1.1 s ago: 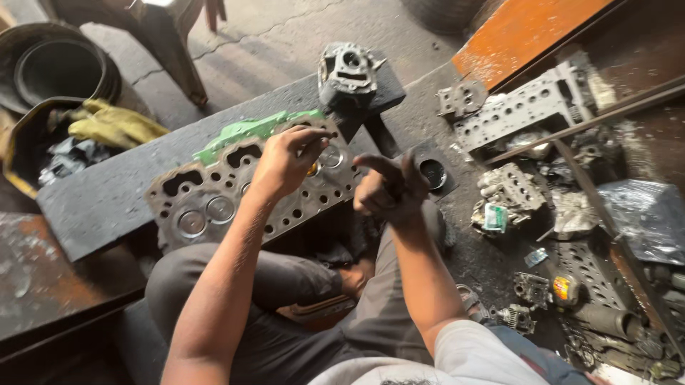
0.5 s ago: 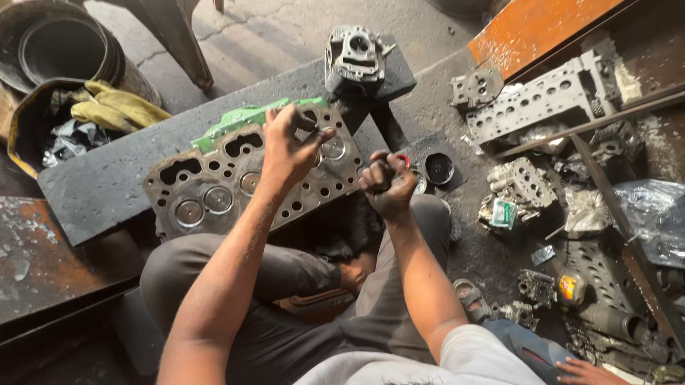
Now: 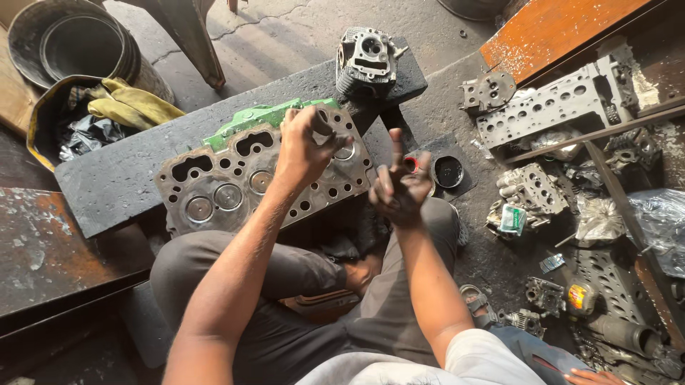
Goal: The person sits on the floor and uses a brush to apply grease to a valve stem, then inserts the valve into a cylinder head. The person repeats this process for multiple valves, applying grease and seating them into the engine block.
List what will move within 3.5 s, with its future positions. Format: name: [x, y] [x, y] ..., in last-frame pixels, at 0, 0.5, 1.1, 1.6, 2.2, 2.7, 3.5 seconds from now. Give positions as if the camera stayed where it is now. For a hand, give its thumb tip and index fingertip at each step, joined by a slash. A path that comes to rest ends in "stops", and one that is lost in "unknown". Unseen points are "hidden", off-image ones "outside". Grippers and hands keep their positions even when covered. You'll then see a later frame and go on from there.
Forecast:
left hand: [347, 139]/[327, 134] [335, 148]/[339, 132] [330, 132]/[326, 130] [338, 134]/[323, 125] [331, 129]/[318, 127] [340, 130]/[322, 124] [338, 127]/[338, 120]
right hand: [424, 159]/[395, 138] [393, 174]/[380, 155] [422, 195]/[422, 189] [418, 198]/[419, 196] [418, 196]/[418, 194] [386, 184]/[382, 158] [341, 193]/[335, 156]

